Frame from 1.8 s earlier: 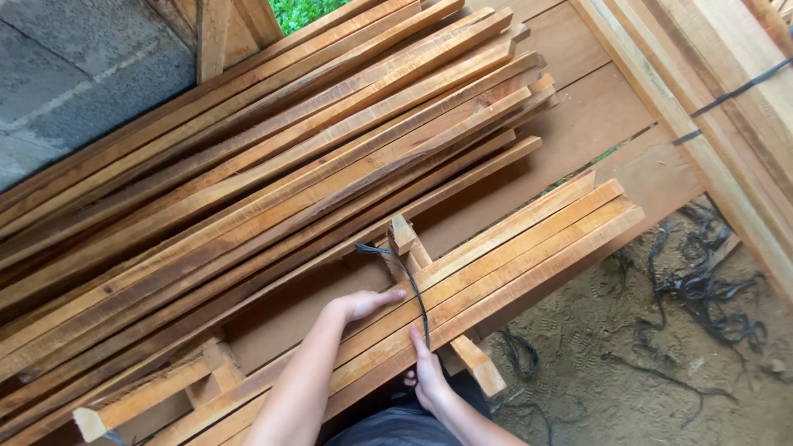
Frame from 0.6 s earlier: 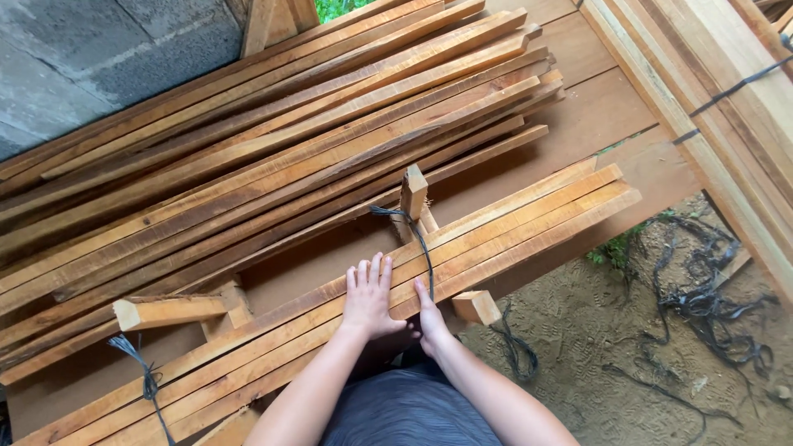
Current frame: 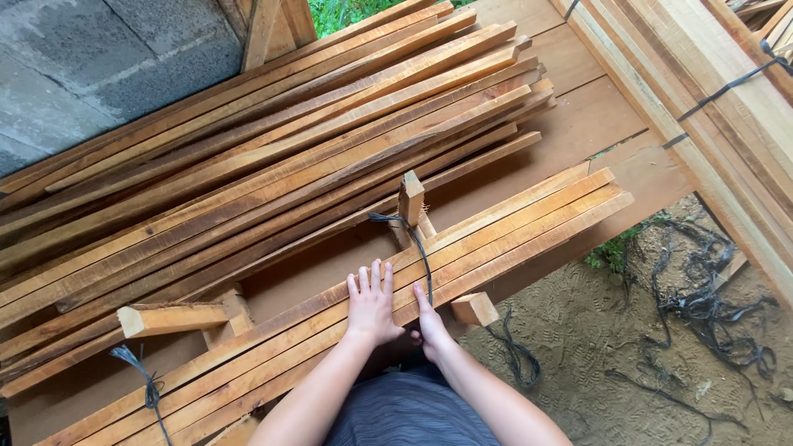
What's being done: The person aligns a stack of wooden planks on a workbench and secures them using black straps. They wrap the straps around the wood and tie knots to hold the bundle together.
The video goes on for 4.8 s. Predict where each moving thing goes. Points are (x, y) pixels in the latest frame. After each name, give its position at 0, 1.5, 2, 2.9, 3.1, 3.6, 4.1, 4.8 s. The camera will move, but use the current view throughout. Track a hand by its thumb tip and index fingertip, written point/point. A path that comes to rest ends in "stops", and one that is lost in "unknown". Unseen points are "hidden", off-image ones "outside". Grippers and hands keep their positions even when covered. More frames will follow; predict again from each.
black strap: (421, 253) (421, 253) (421, 253) (427, 310) (428, 369) (421, 335) (375, 230) (379, 246)
left hand: (402, 332)/(388, 265) (414, 259)/(395, 277) (410, 321)/(380, 262) (402, 333)/(386, 263) (403, 330)/(385, 262) (412, 334)/(385, 267) (387, 260)/(373, 270) (387, 258)/(393, 274)
right hand: (413, 280)/(411, 307) (418, 293)/(417, 309) (419, 294)/(405, 318) (451, 342)/(442, 334) (463, 373)/(452, 364) (416, 334)/(414, 350) (409, 317)/(404, 325) (408, 355)/(413, 364)

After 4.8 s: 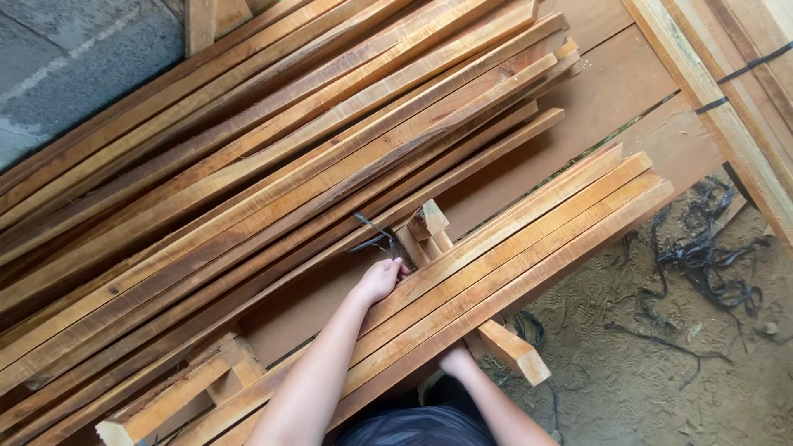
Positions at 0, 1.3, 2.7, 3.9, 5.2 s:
black strap: (389, 245) (402, 296) (387, 277) (395, 275) (396, 279)
left hand: (401, 261)/(408, 276) (391, 287)/(401, 303) (397, 286)/(393, 280) (394, 274)/(403, 281) (396, 285)/(399, 290)
right hand: (431, 353)/(436, 359) (396, 255)/(390, 268) (399, 299)/(394, 308) (403, 282)/(394, 289) (408, 303)/(396, 291)

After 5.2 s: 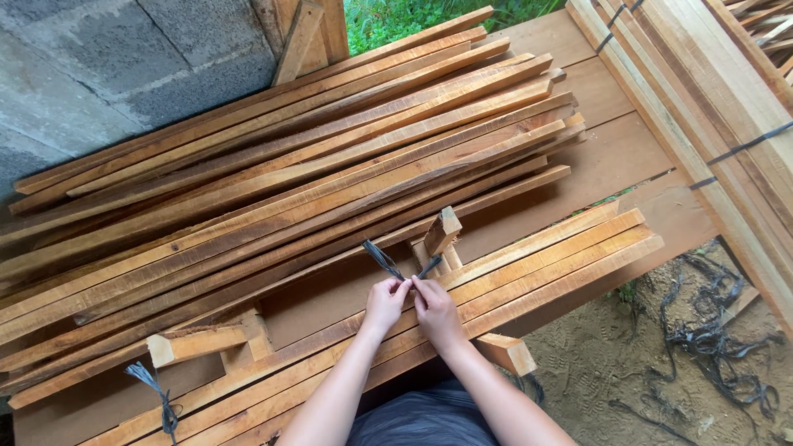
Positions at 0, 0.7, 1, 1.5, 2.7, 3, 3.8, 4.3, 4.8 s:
left hand: (409, 283)/(411, 289) (407, 284)/(408, 288) (407, 283)/(409, 290) (410, 270)/(413, 280) (393, 262)/(402, 270) (397, 264)/(407, 275) (405, 274)/(414, 285) (399, 267)/(408, 277) (398, 267)/(407, 277)
right hand: (418, 291)/(410, 279) (413, 291)/(416, 296) (412, 300)/(407, 294) (409, 283)/(404, 281) (415, 302)/(412, 304) (418, 310)/(413, 302) (416, 298)/(411, 294) (417, 307)/(413, 305) (415, 308)/(410, 302)

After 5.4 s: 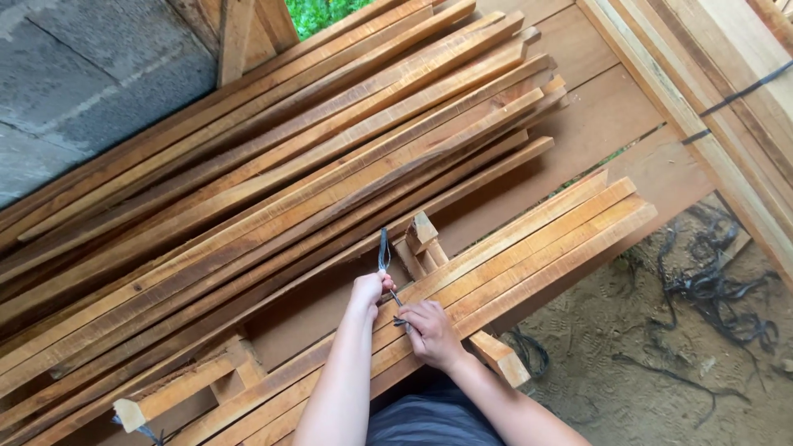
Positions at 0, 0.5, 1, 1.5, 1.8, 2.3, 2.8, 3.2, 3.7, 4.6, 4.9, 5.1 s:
left hand: (379, 270)/(389, 277) (381, 269)/(391, 276) (374, 266)/(384, 272) (380, 266)/(389, 272) (385, 263)/(393, 271) (384, 262)/(392, 267) (366, 271)/(377, 277) (391, 270)/(399, 275) (393, 295)/(398, 285) (399, 290)/(400, 287) (398, 297)/(400, 295) (398, 287)/(399, 292)
right hand: (409, 326)/(400, 321) (400, 283)/(391, 288) (391, 281)/(391, 288) (390, 288)/(391, 283) (394, 280)/(392, 286) (395, 311)/(401, 322) (395, 284)/(401, 280) (390, 293)/(388, 294) (395, 284)/(395, 297) (400, 295)/(396, 289) (405, 291)/(404, 295) (405, 295)/(407, 302)

